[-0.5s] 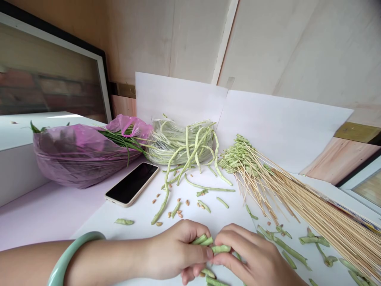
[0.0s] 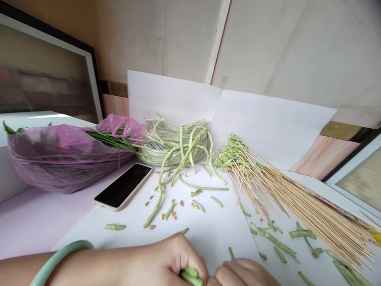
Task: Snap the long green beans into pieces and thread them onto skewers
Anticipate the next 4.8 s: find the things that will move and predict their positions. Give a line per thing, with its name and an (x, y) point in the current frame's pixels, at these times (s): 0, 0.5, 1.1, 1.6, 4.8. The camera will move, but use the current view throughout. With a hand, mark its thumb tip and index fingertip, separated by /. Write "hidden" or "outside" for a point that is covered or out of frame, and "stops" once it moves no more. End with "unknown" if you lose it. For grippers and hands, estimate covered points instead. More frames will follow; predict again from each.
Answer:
bunch of short green bean pieces: (190, 276) (192, 260) (192, 249) (192, 251) (201, 253)
curved medium green bean: (203, 188) (203, 188) (203, 188) (195, 186) (250, 241)
left hand: outside outside (186, 260)/(203, 251) outside/(203, 238) (203, 243)/(201, 259)

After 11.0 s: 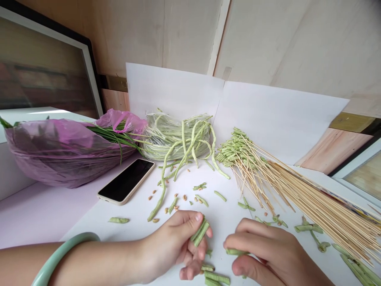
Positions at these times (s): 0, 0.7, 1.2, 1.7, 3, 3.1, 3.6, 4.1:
bunch of short green bean pieces: (200, 232) (203, 243) (200, 281) (205, 240) (205, 251) (203, 246) (202, 243) (205, 252)
curved medium green bean: hidden (228, 251) (233, 255) (239, 259) hidden hidden hidden hidden
left hand: (208, 209)/(212, 238) (229, 267)/(212, 262) outside (216, 237)/(210, 267) (191, 256)/(206, 253) (190, 251)/(204, 245) (204, 248)/(204, 232) (168, 179)/(167, 181)

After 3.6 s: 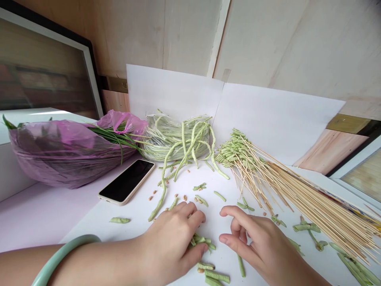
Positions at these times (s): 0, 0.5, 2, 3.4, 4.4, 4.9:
bunch of short green bean pieces: (202, 241) (207, 252) stops
long green bean: (184, 160) (183, 162) (211, 216) (209, 229) (230, 274) (196, 225)
left hand: (205, 247)/(204, 231) (168, 179)/(168, 181) (208, 242)/(208, 254) (197, 237)/(184, 230) (218, 272)/(200, 261) outside
right hand: (222, 230)/(221, 220) (221, 236)/(223, 233) (221, 240)/(225, 251) (228, 230)/(224, 242) (219, 257)/(218, 275) unknown

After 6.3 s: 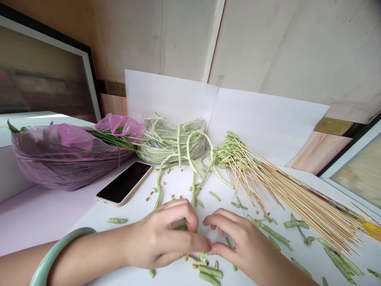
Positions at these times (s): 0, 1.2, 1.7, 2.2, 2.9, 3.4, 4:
long green bean: (183, 226) (228, 207) (229, 206) (230, 204) (217, 247) (232, 211) (224, 226)
handful of snapped green bean pieces: hidden hidden hidden (188, 219) (197, 245) (195, 247) (196, 233)
left hand: (196, 254)/(212, 252) (209, 273)/(189, 272) outside (192, 198)/(195, 242) (212, 262)/(189, 264) (201, 280)/(191, 277) (211, 264)/(200, 254)
right hand: (217, 243)/(204, 231) (207, 250)/(217, 266) unknown

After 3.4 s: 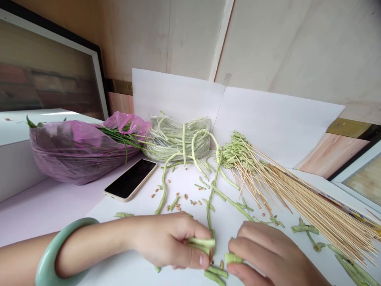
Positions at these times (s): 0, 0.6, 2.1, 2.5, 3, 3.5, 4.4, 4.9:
long green bean: (239, 211) (231, 226) (232, 215) (231, 219) (227, 211) (226, 224) (225, 255) (215, 261)
handful of snapped green bean pieces: (201, 245) (202, 230) (200, 232) (202, 235) (201, 246) (200, 235) (200, 239) (199, 244)
left hand: (208, 277)/(198, 274) (218, 262)/(206, 252) (209, 211)/(212, 255) (224, 256)/(207, 259) (220, 280)/(198, 272) (216, 247)/(199, 268) (222, 262)/(202, 266) (218, 279)/(199, 277)
right hand: (234, 251)/(243, 273) (222, 243)/(219, 254) (228, 246)/(204, 223) (219, 240)/(213, 240) (218, 245)/(222, 270) unknown

